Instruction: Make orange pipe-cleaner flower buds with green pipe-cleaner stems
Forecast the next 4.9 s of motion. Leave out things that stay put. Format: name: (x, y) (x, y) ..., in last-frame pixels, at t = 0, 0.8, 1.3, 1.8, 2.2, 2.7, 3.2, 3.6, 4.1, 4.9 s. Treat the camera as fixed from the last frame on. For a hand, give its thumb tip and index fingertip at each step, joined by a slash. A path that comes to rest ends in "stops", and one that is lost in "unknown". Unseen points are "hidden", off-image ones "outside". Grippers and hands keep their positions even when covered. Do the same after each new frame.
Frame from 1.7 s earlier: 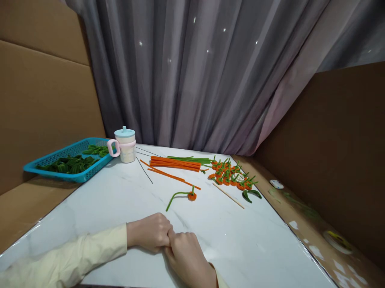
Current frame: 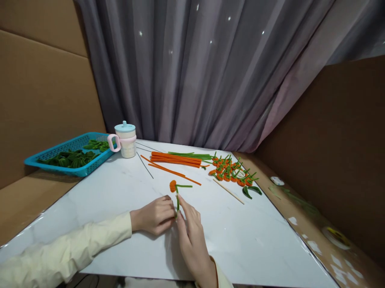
orange pipe-cleaner bud with long bent green stem: (174, 187) (177, 197) (179, 202) (180, 203) (180, 205) (180, 206) (180, 207) (180, 207) (180, 206) (182, 201)
left hand: (173, 219)/(173, 225) (180, 199)/(183, 195) (181, 203)/(183, 196) (180, 197)/(181, 199) (181, 198)/(183, 198) (181, 202)/(180, 210) (180, 203)/(181, 208) (182, 202)/(177, 209) (182, 195)/(180, 209) (183, 200)/(183, 199)
right hand: (181, 215)/(176, 196) (194, 208)/(184, 207) (183, 193)/(183, 198) (182, 197)/(184, 201) (182, 198)/(184, 205) (182, 200)/(183, 206) (183, 202)/(183, 206) (182, 201)/(184, 207) (183, 199)/(184, 205) (184, 196)/(186, 200)

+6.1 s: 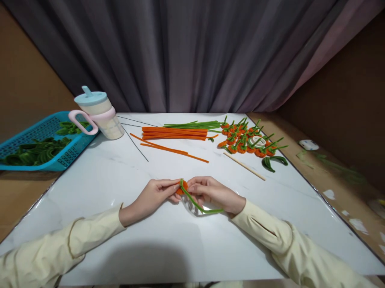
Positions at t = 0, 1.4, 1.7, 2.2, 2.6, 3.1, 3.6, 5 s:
left hand: (182, 186)/(184, 182) (183, 185)/(185, 188) (182, 186)/(183, 194) (179, 180)/(180, 189) (186, 190)/(183, 192) (179, 197)/(179, 197) (183, 194)/(182, 184) (177, 195)/(182, 196)
right hand: (187, 189)/(186, 191) (181, 200)/(185, 188) (186, 184)/(187, 192) (189, 182)/(189, 184) (186, 190)/(183, 189) (184, 197)/(180, 194) (188, 187)/(187, 185) (186, 192)/(188, 193)

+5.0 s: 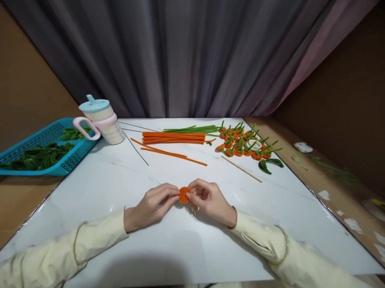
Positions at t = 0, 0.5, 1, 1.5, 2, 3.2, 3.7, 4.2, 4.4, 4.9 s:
left hand: (176, 197)/(182, 197) (177, 198)/(182, 198) (176, 200)/(184, 198) (175, 200)/(182, 199) (176, 199)/(182, 204) (178, 204)/(183, 206) (177, 203)/(183, 205) (176, 205)/(184, 206) (175, 204)/(183, 204) (172, 198)/(180, 195)
right hand: (185, 194)/(187, 194) (180, 209)/(180, 187) (183, 202)/(180, 196) (182, 205)/(179, 195) (182, 207)/(177, 199) (183, 203)/(179, 202) (183, 203)/(179, 199) (183, 203)/(179, 201) (183, 202)/(180, 198) (184, 199)/(182, 192)

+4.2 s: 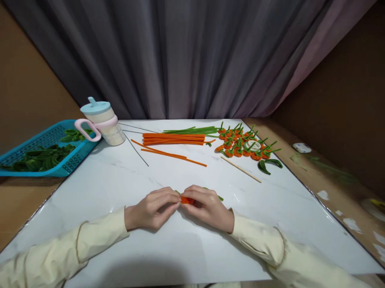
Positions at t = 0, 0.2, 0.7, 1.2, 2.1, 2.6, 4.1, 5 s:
orange pipe-cleaner bud with long bent green stem: (187, 200) (187, 197) (187, 194) (181, 190) (182, 190) (181, 189) (182, 193) (183, 193)
left hand: (176, 206)/(183, 206) (175, 204)/(182, 205) (172, 198)/(180, 195) (179, 192)/(179, 183) (179, 191)/(181, 188) (180, 193)/(185, 184) (181, 197)/(184, 196) (179, 194)/(183, 184)
right hand: (183, 203)/(178, 201) (183, 202)/(179, 198) (183, 200)/(182, 192) (183, 199)/(181, 185) (185, 192)/(184, 184) (189, 197)/(180, 192) (191, 201)/(181, 196) (186, 200)/(184, 195)

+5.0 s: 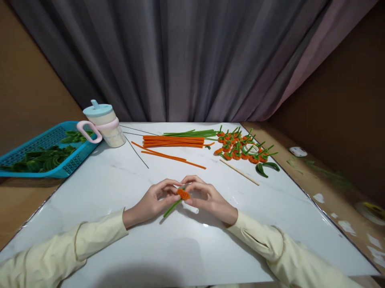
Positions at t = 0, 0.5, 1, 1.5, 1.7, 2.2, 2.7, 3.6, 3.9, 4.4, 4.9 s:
orange pipe-cleaner bud with long bent green stem: (183, 194) (184, 200) (184, 195) (184, 201) (184, 201) (184, 202) (184, 203) (185, 195) (183, 196) (182, 197) (182, 201)
left hand: (179, 195)/(182, 186) (180, 200)/(186, 198) (182, 198)/(188, 192) (181, 205)/(189, 199) (181, 205)/(189, 199) (182, 207)/(187, 201) (182, 204)/(186, 199) (184, 194)/(183, 200) (182, 193)/(181, 199) (181, 193)/(182, 198) (186, 197)/(182, 205)
right hand: (186, 201)/(184, 197) (187, 204)/(184, 201) (187, 197)/(185, 196) (186, 205)/(187, 202) (185, 204)/(184, 202) (184, 204)/(184, 204) (186, 199)/(182, 204) (187, 194)/(184, 197) (190, 197)/(184, 196) (186, 198)/(183, 198) (182, 201)/(182, 202)

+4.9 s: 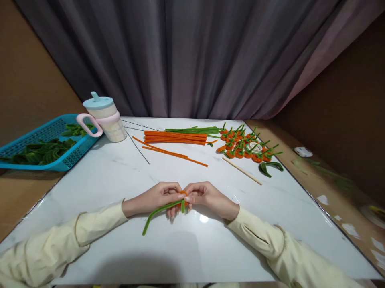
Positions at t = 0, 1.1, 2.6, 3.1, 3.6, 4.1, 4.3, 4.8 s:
left hand: (188, 195)/(184, 203) (186, 194)/(183, 202) (187, 194)/(185, 205) (186, 189)/(184, 205) (185, 191)/(183, 203) (187, 196)/(182, 208) (187, 195)/(183, 207) (183, 183)/(182, 194)
right hand: (184, 199)/(183, 200) (185, 199)/(185, 199) (188, 194)/(186, 198) (188, 194)/(187, 197) (187, 191)/(185, 199) (186, 202)/(185, 202) (185, 202)/(184, 201) (186, 195)/(186, 198)

